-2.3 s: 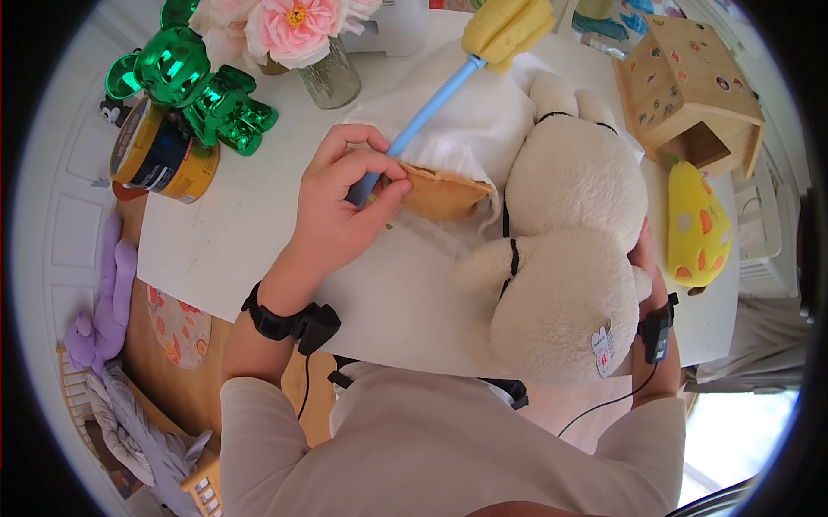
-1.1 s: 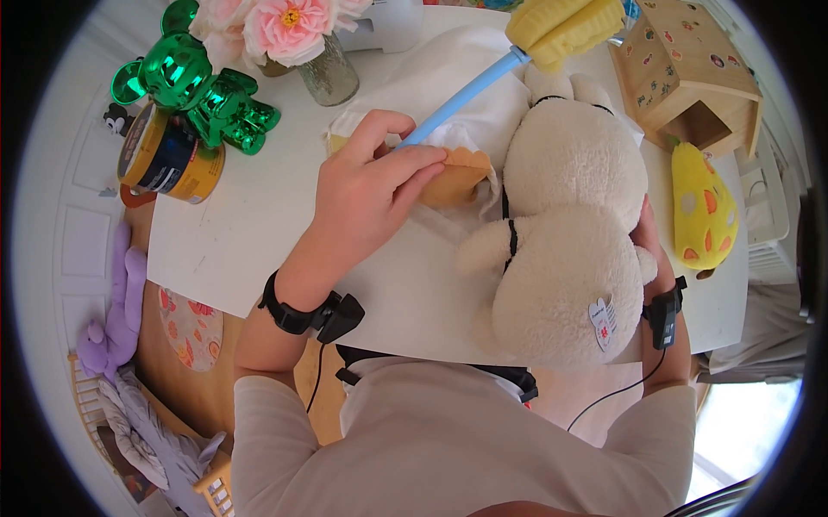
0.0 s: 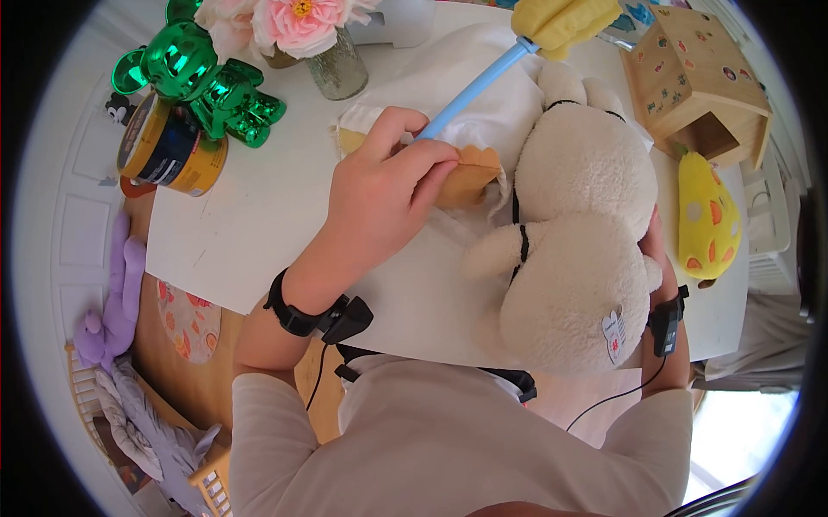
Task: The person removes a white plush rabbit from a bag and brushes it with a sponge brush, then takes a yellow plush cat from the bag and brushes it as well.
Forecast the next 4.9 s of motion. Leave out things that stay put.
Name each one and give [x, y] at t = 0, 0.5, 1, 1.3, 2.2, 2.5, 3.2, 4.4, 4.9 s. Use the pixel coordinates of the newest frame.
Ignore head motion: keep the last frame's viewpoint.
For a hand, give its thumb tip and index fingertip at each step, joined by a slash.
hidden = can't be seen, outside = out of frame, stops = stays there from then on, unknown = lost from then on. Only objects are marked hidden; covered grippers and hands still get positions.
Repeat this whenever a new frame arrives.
yellow sponge brush with blue handle: [498, 67] [447, 40] [319, 20] [350, 22] [451, 59] [445, 56] [471, 94] [520, 202] [523, 204]
left hand: [445, 164]/[445, 159] [424, 148]/[424, 144] [326, 119]/[344, 124] [347, 148]/[359, 139] [368, 194]/[380, 192] [359, 189]/[381, 187] [364, 198]/[394, 201] [408, 212]/[428, 192] [411, 213]/[429, 194]

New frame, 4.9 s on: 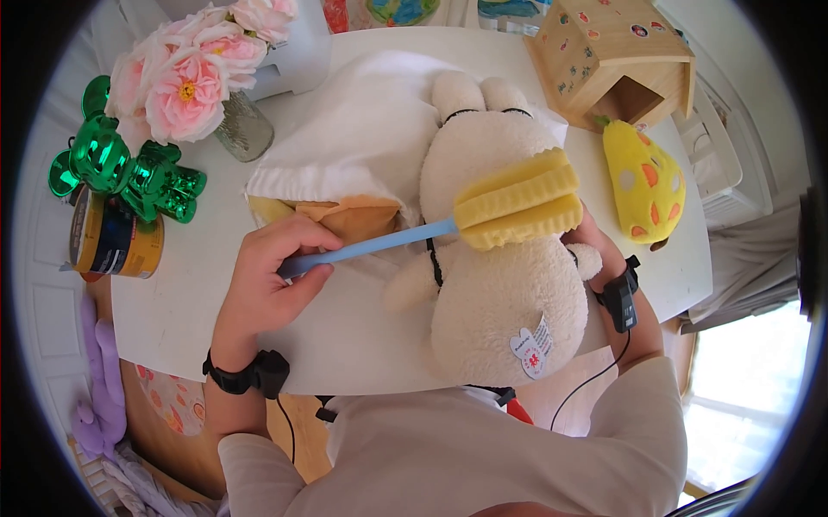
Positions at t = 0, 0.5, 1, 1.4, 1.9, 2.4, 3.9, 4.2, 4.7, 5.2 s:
white plush rabbit: hidden hidden hidden [508, 268] [519, 247] [510, 233] [508, 236] [517, 243] [523, 251] [530, 264]
yellow sponge brush with blue handle: [427, 231] [426, 232] [427, 233] [433, 243] [441, 223] [434, 169] [421, 158] [411, 149] [429, 161] [401, 133]
left hand: [323, 266]/[332, 246] [321, 266]/[333, 246] [321, 269]/[333, 246] [322, 272]/[337, 250] [312, 262]/[329, 237] [290, 235]/[311, 205] [310, 200]/[332, 175] [302, 193]/[320, 170] [303, 199]/[317, 179] [283, 185]/[296, 163]

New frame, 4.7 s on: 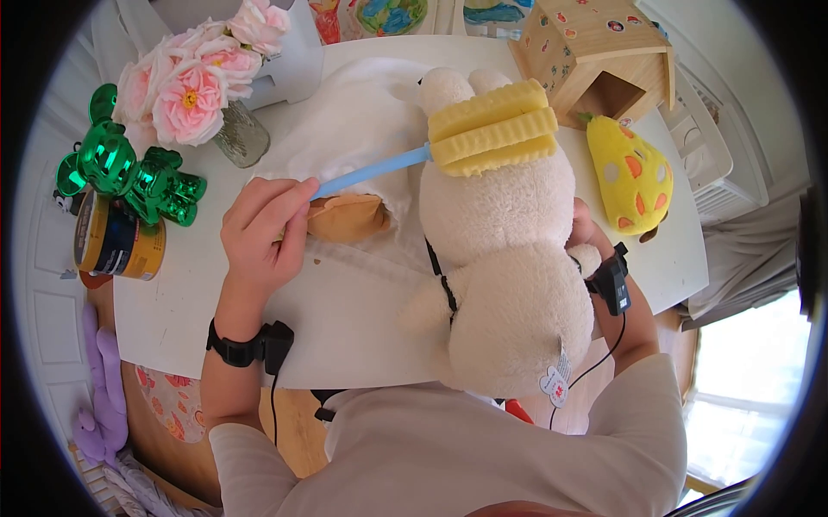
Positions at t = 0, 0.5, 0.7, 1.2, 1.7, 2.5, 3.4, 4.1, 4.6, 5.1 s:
white plush rabbit: [507, 243] [515, 257] [514, 258] [509, 260] [509, 262] [531, 234] [509, 253] [509, 254] [504, 261] [512, 265]
yellow sponge brush with blue handle: [409, 158] [384, 133] [342, 102] [354, 91] [426, 154] [352, 53] [314, 21] [358, 123] [393, 175] [393, 175]
left hand: [296, 195]/[308, 176] [278, 183]/[289, 163] [271, 176]/[276, 155] [270, 183]/[268, 161] [280, 181]/[279, 160] [267, 179]/[257, 159] [272, 170]/[292, 137] [334, 247]/[339, 202] [396, 142]/[382, 69] [453, 97]/[451, 90]
right hand: [554, 205]/[508, 185] [551, 224]/[511, 207] [546, 225]/[512, 207] [558, 215]/[506, 196] [558, 223]/[508, 198] [560, 204]/[513, 183] [562, 221]/[507, 190] [586, 226]/[509, 188] [572, 226]/[499, 194] [550, 241]/[499, 199]

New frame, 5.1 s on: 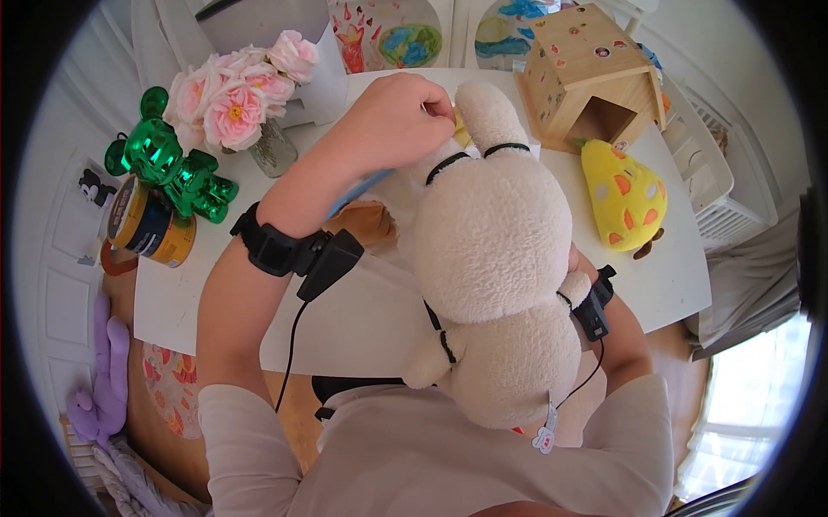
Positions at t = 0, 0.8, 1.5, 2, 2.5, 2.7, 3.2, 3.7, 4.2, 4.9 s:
white plush rabbit: [498, 271] [488, 282] [489, 280] [518, 260] [563, 279] [577, 283] [587, 289] [570, 292] [491, 248] [499, 248]
yellow sponge brush with blue handle: [365, 186] [365, 186] [365, 186] [365, 186] [365, 186] [365, 186] [365, 186] [365, 186] [365, 186] [381, 131]
left hand: [441, 124]/[441, 118] [454, 136]/[448, 140] [433, 111]/[444, 107] [476, 226]/[456, 186] [493, 289]/[494, 178] [517, 296]/[506, 185] [553, 307]/[541, 194] [510, 299]/[510, 287] [436, 264]/[425, 243] [293, 185]/[289, 172]
right hand: [529, 247]/[490, 214] [544, 265]/[493, 214] [546, 259]/[497, 212] [553, 191]/[511, 180] [554, 199]/[518, 183] [533, 211]/[504, 189] [523, 225]/[501, 198] [536, 212]/[515, 194] [555, 218]/[504, 189] [561, 225]/[519, 203]

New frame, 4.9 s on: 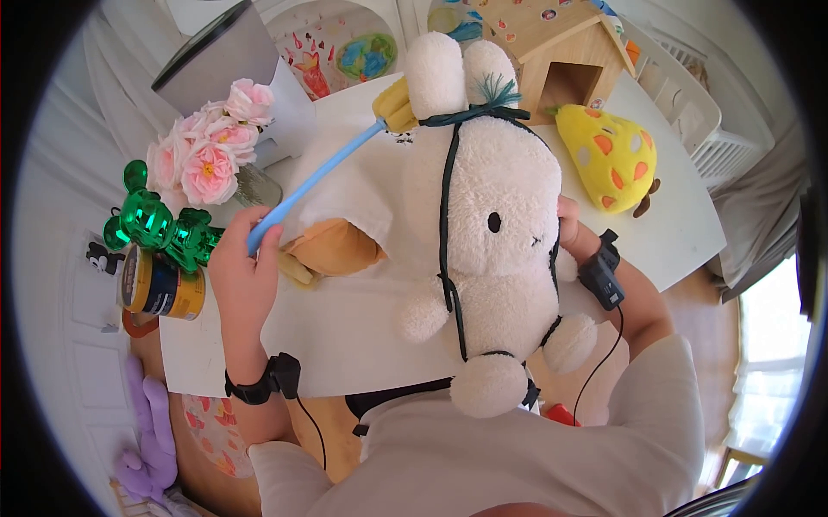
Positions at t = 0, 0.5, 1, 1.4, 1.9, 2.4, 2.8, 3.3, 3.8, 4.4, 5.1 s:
white plush rabbit: [489, 239] [475, 233] [464, 238] [467, 237] [468, 235] [469, 236] [468, 231] [466, 247] [467, 249] [468, 259] [466, 261]
yellow sponge brush with blue handle: [342, 155] [348, 121] [441, 162] [380, 156] [400, 152] [447, 162] [361, 119] [315, 121] [316, 154] [369, 218] [369, 218]
left hand: [271, 226]/[266, 215] [259, 206]/[253, 190] [310, 242]/[304, 216] [280, 237]/[276, 213] [305, 235]/[302, 210] [311, 239]/[305, 215] [282, 214]/[282, 205] [276, 216]/[276, 205] [261, 256]/[261, 229] [329, 300]/[338, 277] [451, 128]/[451, 121]
right hand: [545, 202]/[501, 189] [525, 191]/[490, 181] [517, 197]/[484, 163] [518, 195]/[482, 162] [518, 195]/[483, 165] [519, 195]/[482, 168] [516, 189]/[480, 169] [512, 196]/[479, 183] [517, 195]/[481, 175] [525, 208]/[483, 173] [522, 216]/[480, 172]

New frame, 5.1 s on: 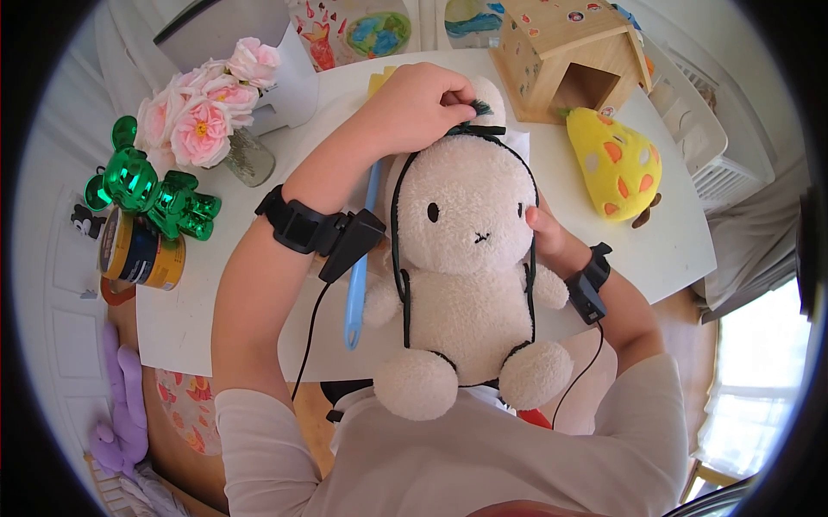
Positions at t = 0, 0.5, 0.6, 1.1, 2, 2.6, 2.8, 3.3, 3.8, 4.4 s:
left hand: [467, 113]/[467, 105] [469, 102]/[463, 104] [467, 102]/[463, 101] [460, 106]/[457, 100] [472, 119]/[473, 90] [456, 106]/[470, 88] [447, 102]/[467, 94] [456, 105]/[458, 100] [472, 101]/[466, 86] [472, 117]/[466, 109]

